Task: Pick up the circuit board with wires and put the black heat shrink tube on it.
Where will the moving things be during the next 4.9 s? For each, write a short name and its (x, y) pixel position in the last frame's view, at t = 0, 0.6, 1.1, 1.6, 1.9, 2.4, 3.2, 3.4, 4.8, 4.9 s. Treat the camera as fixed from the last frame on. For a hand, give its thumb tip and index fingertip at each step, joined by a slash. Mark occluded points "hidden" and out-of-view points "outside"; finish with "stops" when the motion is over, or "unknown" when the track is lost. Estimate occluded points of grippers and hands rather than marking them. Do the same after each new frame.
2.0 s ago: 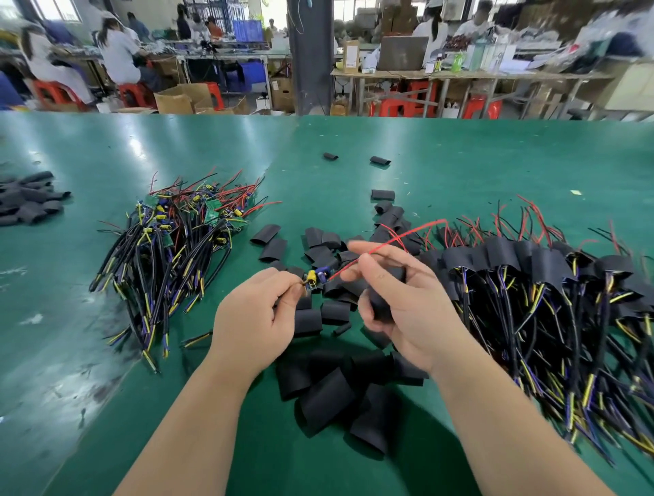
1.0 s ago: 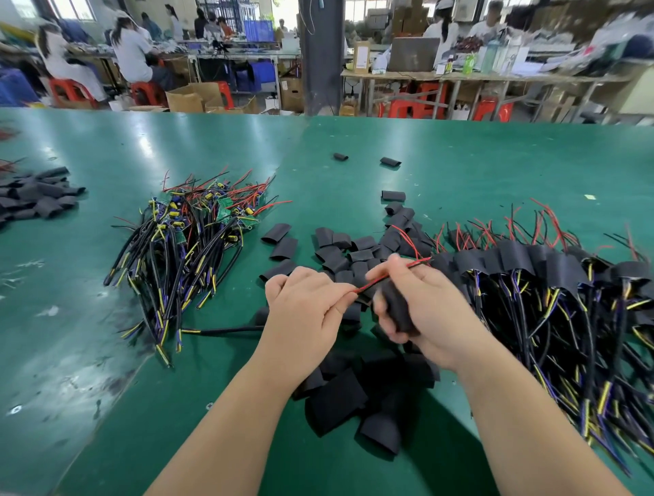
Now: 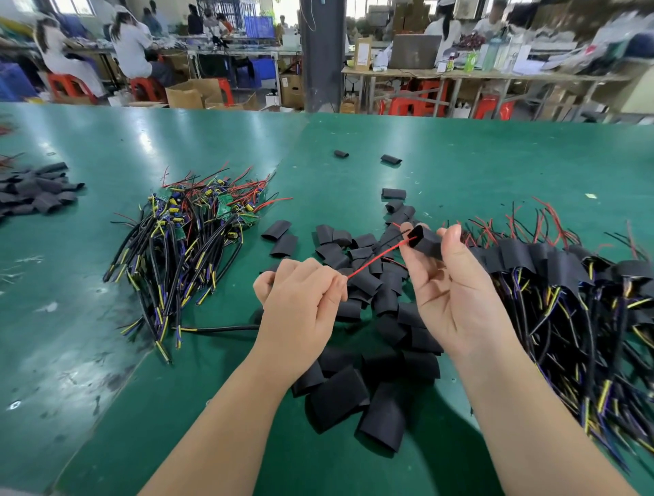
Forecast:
circuit board with wires: (344, 279) (358, 292) (351, 288) (358, 278) (353, 265) (350, 269) (360, 282) (354, 288) hidden hidden
black heat shrink tube: (426, 241) (387, 262) (421, 246) (430, 253) (399, 255) (391, 266) (371, 282) (357, 288) hidden hidden
left hand: (331, 272)/(339, 301) (348, 284)/(346, 306) (358, 305)/(341, 301) (331, 276)/(343, 286) (330, 266)/(338, 288) (329, 268)/(341, 271) (338, 284)/(347, 296) (337, 286)/(341, 298) (200, 254)/(203, 256) (193, 256)/(198, 261)
right hand: (448, 228)/(433, 230) (378, 265)/(373, 239) (407, 246)/(415, 240) (403, 254)/(419, 233) (391, 265)/(392, 230) (380, 282)/(383, 251) (354, 292)/(354, 275) (343, 303)/(339, 270) (412, 266)/(402, 255) (403, 267)/(394, 258)

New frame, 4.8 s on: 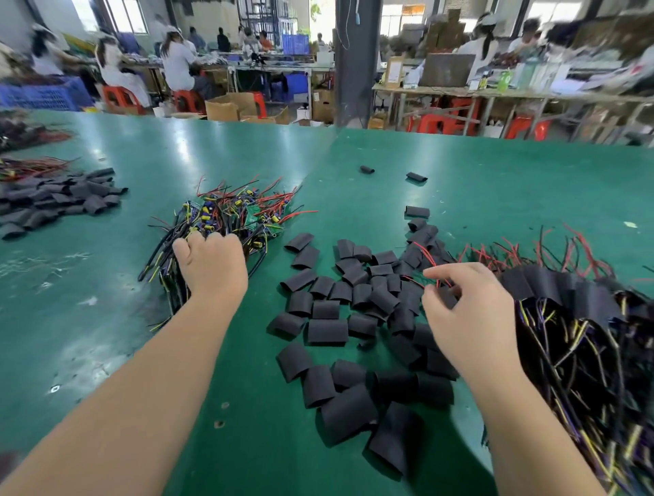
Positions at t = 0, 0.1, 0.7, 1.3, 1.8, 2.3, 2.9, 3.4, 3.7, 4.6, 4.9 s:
circuit board with wires: hidden hidden hidden (397, 270) (384, 283) (324, 273) (323, 272) (307, 259) (310, 260) (327, 274) (334, 282)
black heat shrink tube: hidden hidden hidden hidden hidden (329, 340) (343, 341) (422, 265) (452, 267) (453, 253) (469, 253)
left hand: (226, 260)/(229, 263) (220, 263)/(225, 267) (229, 228)/(218, 247) (284, 258)/(290, 278) (365, 288)/(375, 276) (299, 278)/(304, 279) (295, 278)/(304, 278) (282, 264)/(293, 265) (283, 264)/(295, 264) (297, 274)/(309, 271) (304, 280)/(314, 278)
right hand: (432, 288)/(422, 276) (422, 288)/(413, 278) (416, 288)/(404, 283) (402, 286)/(406, 240) (390, 280)/(392, 273) (318, 345)/(316, 321) (332, 348)/(331, 319) (419, 268)/(421, 260) (452, 269)/(450, 268) (462, 255)/(460, 258) (468, 251)/(473, 242)

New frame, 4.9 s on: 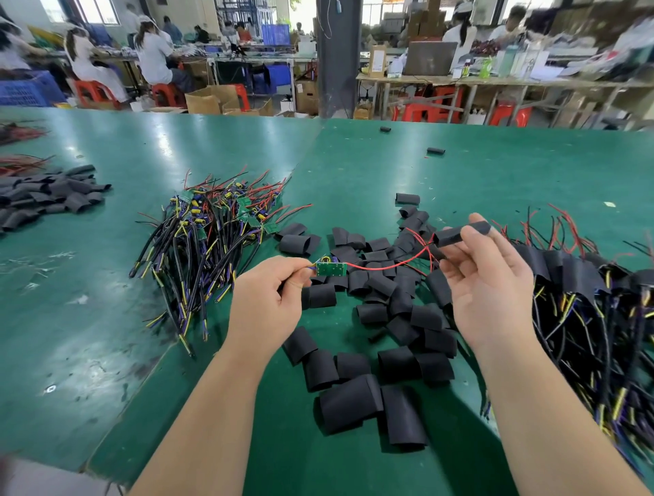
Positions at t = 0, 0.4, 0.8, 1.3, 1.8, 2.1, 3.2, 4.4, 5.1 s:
circuit board with wires: (330, 268) (328, 265) (334, 262) (354, 267) (365, 271) (361, 267) (363, 281) stops
black heat shrink tube: (461, 233) (456, 234) (378, 259) (384, 272) (386, 266) (382, 263) (377, 280) (370, 276) (368, 278)
left hand: (301, 267)/(310, 265) (300, 266)/(310, 263) (305, 261)/(315, 258) (322, 271)/(329, 268) (343, 276)/(346, 276) (332, 267)/(342, 275) (348, 279)/(341, 296) (350, 291)/(347, 288) (333, 279)/(342, 276)
right hand: (461, 231)/(465, 222) (466, 231)/(468, 239) (391, 260)/(381, 254) (381, 266)/(382, 271) (384, 268)/(378, 252) (385, 270)/(373, 244) (369, 286)/(370, 263) (365, 270)/(375, 228) (365, 286)/(363, 247)

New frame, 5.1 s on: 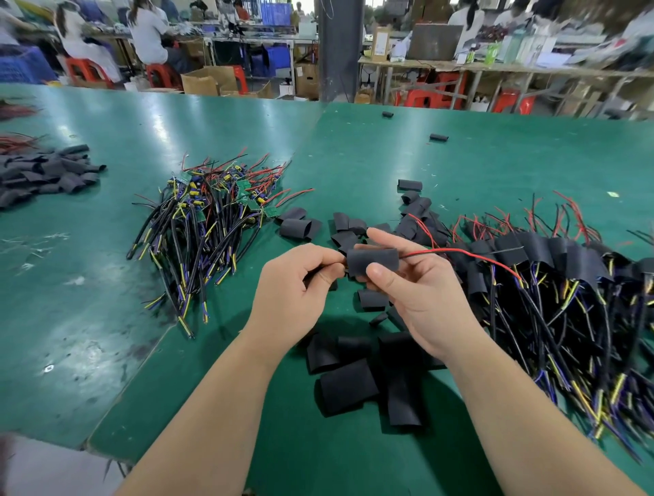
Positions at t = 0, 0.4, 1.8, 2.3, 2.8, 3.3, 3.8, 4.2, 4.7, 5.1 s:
circuit board with wires: (368, 262) (459, 210) hidden hidden hidden hidden hidden hidden hidden hidden
black heat shrink tube: (372, 262) (463, 205) hidden hidden hidden hidden hidden hidden hidden hidden
circuit board with wires: hidden hidden (391, 229) (378, 251) (317, 229) (311, 226) (336, 246) (340, 253) stops
black heat shrink tube: hidden hidden hidden hidden (288, 229) (345, 219) (479, 247) (485, 245) (498, 251) (487, 241)
left hand: (336, 263)/(345, 260) (320, 238)/(338, 258) (315, 257)/(338, 254) (358, 259)/(359, 261) (293, 248)/(298, 267) (288, 242)/(297, 259) (312, 254)/(320, 273) (313, 261)/(324, 278) stops
right hand: (369, 270)/(367, 231) (460, 212)/(468, 216) (385, 250)/(408, 218) (375, 255)/(391, 256) (289, 236)/(277, 214) (338, 221)/(344, 222) (473, 217)/(472, 219) (490, 227)/(496, 219) (491, 229)/(500, 220) (490, 219)/(469, 212)

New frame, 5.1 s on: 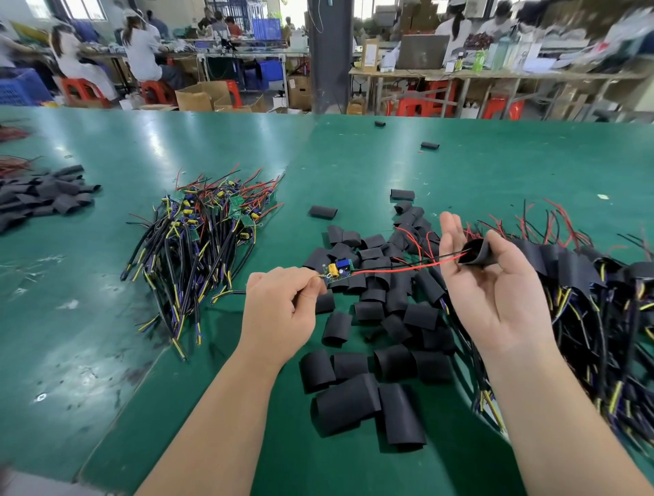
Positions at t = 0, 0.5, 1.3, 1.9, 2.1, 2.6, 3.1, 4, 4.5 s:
circuit board with wires: (337, 270) (354, 272) (359, 274) (355, 284) (355, 281) (366, 289) (365, 292) (369, 289) (363, 288)
black heat shrink tube: (477, 252) (403, 272) (399, 265) (382, 278) (383, 277) (379, 289) (385, 289) (381, 286) (367, 286)
left hand: (311, 278)/(321, 296) (323, 279)/(329, 299) (334, 274)/(346, 291) (339, 285)/(349, 308) (339, 281)/(346, 305) (346, 289)/(353, 314) (354, 287)/(357, 319) (355, 281)/(355, 317) (339, 294)/(327, 318)
right hand: (480, 231)/(458, 223) (401, 257)/(400, 248) (397, 270)/(395, 246) (379, 286)/(373, 261) (374, 286)/(374, 265) (357, 298)/(358, 282) (376, 274)/(372, 278) (395, 254)/(373, 276) (349, 283)/(361, 235)

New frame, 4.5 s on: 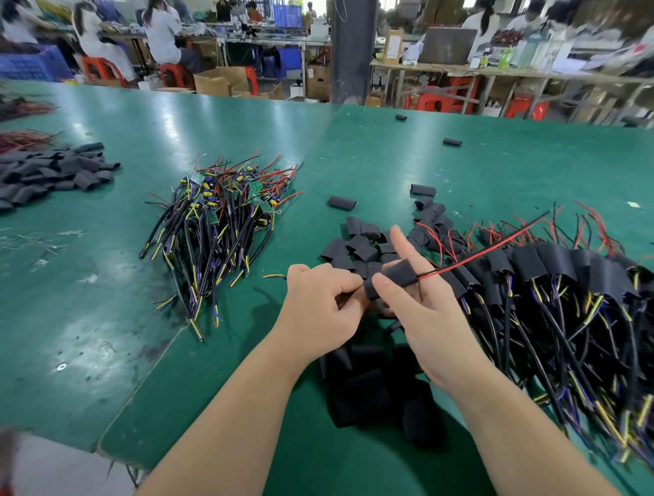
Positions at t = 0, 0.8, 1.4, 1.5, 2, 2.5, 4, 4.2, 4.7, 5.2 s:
circuit board with wires: hidden hidden (269, 150) (309, 103) (414, 259) (413, 268) (350, 254) (351, 253) (349, 245) (365, 255)
black heat shrink tube: (362, 398) (362, 398) (362, 398) (362, 398) (362, 398) (362, 398) (379, 349) (380, 351) (452, 244) (509, 225)
left hand: (360, 286)/(347, 309) (263, 256)/(249, 230) (253, 197)/(262, 207) (274, 197)/(280, 200) (359, 269)/(364, 267) (392, 261)/(394, 266) (326, 262)/(331, 269) (327, 261)/(333, 269) (323, 258)/(335, 261) (336, 265)/(346, 269)
right hand: (373, 275)/(388, 226) (513, 242)/(520, 219) (430, 272)/(417, 266) (417, 273)/(410, 259) (429, 251)/(421, 256) (426, 243)/(422, 263) (360, 368)/(374, 344) (372, 368)/(385, 351) (447, 254)/(457, 241) (524, 231)/(503, 224)

